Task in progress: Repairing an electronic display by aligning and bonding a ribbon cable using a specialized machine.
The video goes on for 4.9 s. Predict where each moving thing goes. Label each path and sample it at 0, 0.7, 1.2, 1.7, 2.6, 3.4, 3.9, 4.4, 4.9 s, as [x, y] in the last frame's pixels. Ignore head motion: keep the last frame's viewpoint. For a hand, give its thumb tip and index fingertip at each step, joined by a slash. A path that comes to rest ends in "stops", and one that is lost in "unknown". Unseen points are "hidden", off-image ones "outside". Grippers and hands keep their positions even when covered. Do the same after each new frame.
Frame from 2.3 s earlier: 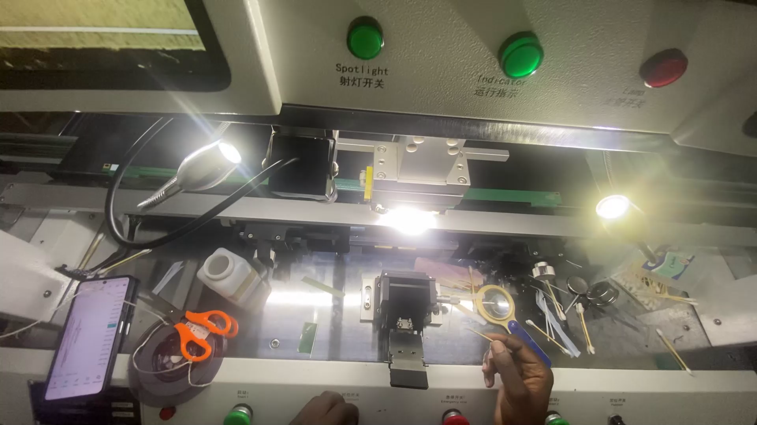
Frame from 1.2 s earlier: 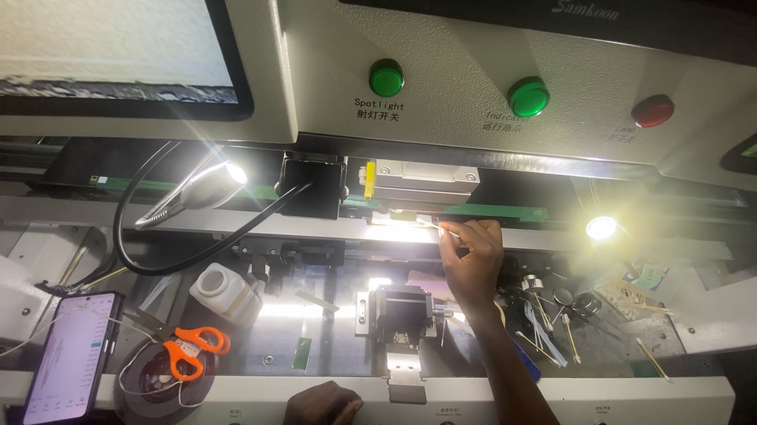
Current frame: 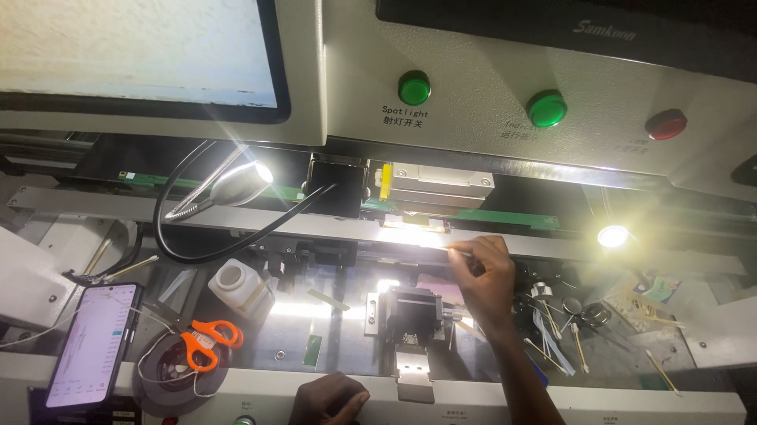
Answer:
cotton swab: [442, 248] [472, 373] stops
thin white tape backing strip: hidden [463, 290] [418, 219] [418, 220] [420, 219] [419, 221] [423, 240] [459, 277] [474, 350]
left hand: [365, 393]/[362, 400] [391, 242]/[397, 222] [399, 234]/[396, 224] [398, 227]/[393, 220] [403, 220]/[391, 223] [401, 221]/[391, 223] [389, 218]/[387, 225] [395, 226]/[395, 225] [392, 226]/[399, 221]
right hand: [454, 253]/[447, 255] [485, 304]/[476, 295] [438, 232]/[436, 226] [436, 230]/[433, 225] [436, 228]/[436, 223] [430, 235]/[428, 230] [428, 249]/[430, 247] [472, 287]/[471, 284] [559, 418]/[535, 404]

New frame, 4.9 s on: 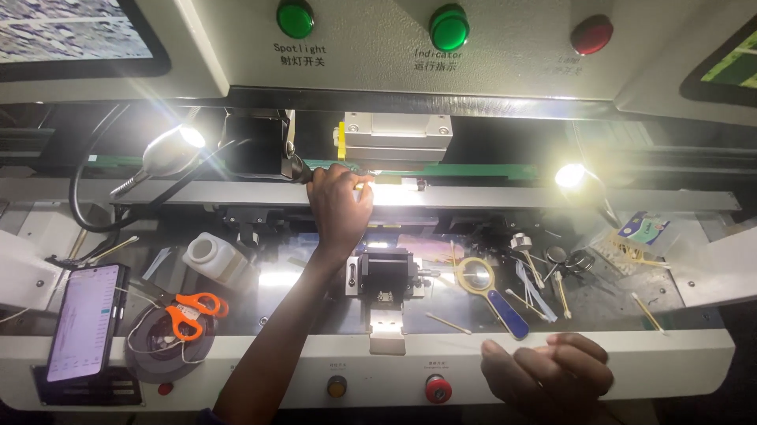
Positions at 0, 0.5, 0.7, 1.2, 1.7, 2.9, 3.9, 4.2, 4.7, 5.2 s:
thin white tape backing strip: [440, 301] [456, 400] hidden hidden hidden hidden hidden hidden hidden hidden
right hand: [511, 358]/[491, 346] [499, 424]/[490, 398] [483, 357]/[474, 350] [449, 316]/[453, 321] [441, 313]/[452, 313] [429, 218]/[426, 220] [407, 186]/[404, 181] [400, 187]/[402, 178] [395, 177]/[408, 171] [397, 176]/[410, 173]

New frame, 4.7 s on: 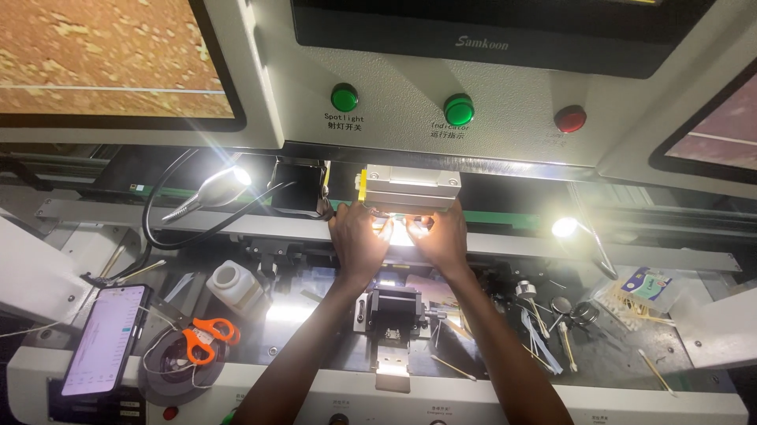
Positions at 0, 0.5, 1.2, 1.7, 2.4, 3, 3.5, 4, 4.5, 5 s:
right hand: [409, 222]/[421, 217] [410, 221]/[422, 218] [405, 221]/[427, 223] [407, 220]/[426, 221] [410, 223]/[429, 231] stops

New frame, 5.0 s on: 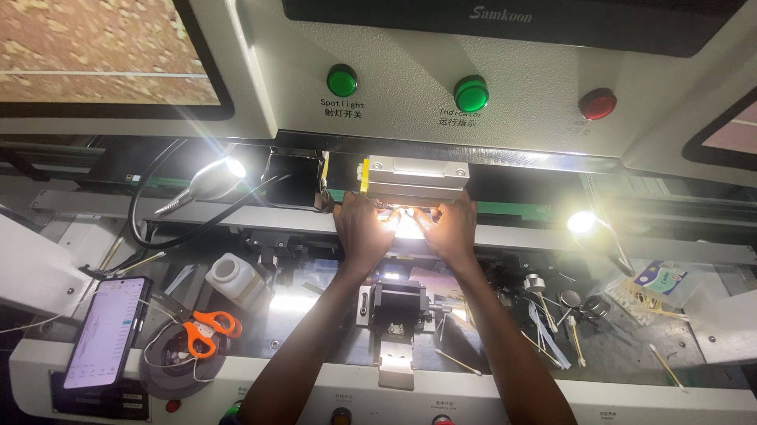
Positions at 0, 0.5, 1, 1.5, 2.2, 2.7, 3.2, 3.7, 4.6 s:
long green circuit board: [339, 195] [339, 195] [339, 195] [339, 195] [359, 207] [360, 211] [344, 216] [330, 214] [358, 221]
left hand: [395, 210]/[380, 213] [396, 211]/[381, 214] [395, 212]/[381, 215] [396, 218]/[381, 215] [350, 213]/[351, 191] [347, 219]/[354, 214] [338, 225]/[344, 218] [272, 208]/[279, 210] [348, 222]/[358, 218]
right hand: [413, 212]/[434, 220] [418, 213]/[437, 219] [424, 217]/[439, 222] [451, 209]/[457, 203] [451, 216]/[456, 211] [453, 225]/[451, 220] [452, 232]/[450, 227] stops

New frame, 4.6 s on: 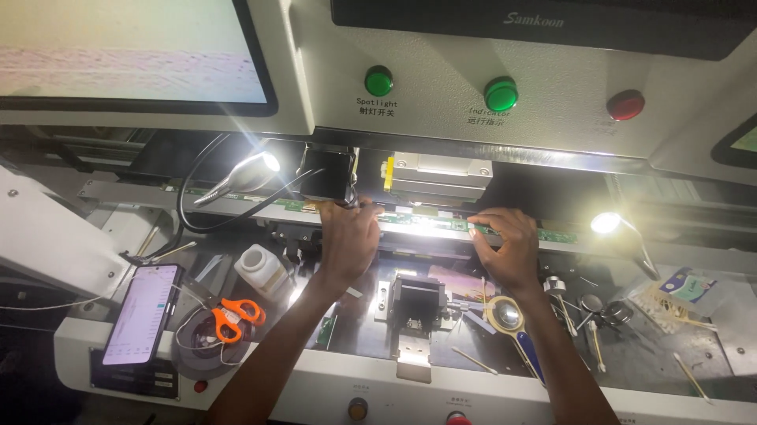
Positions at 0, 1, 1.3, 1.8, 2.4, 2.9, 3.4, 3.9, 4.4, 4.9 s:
left hand: [370, 218]/[380, 215] [404, 218]/[403, 214] [404, 218]/[403, 212] [404, 217]/[403, 214] [403, 217]/[404, 214] [404, 225]/[406, 214] stops
right hand: [474, 233]/[470, 223] [473, 231]/[473, 223] [473, 230]/[473, 224] [463, 223]/[455, 218] [450, 222]/[442, 215] [447, 224]/[443, 217] [447, 224]/[443, 216] [448, 224]/[442, 214] [450, 221]/[443, 211] [462, 257]/[452, 250]

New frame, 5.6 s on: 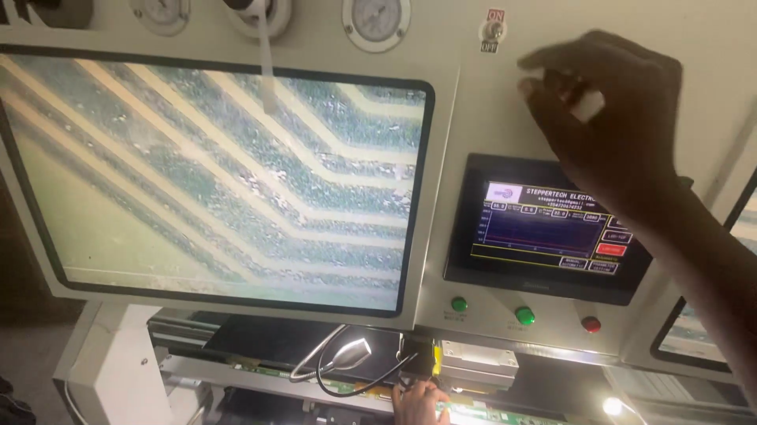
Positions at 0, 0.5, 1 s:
long green circuit board: [408, 400] [432, 401] [427, 399]
right hand: [526, 76]/[524, 71] [503, 190]/[495, 201] [544, 385]/[533, 403]

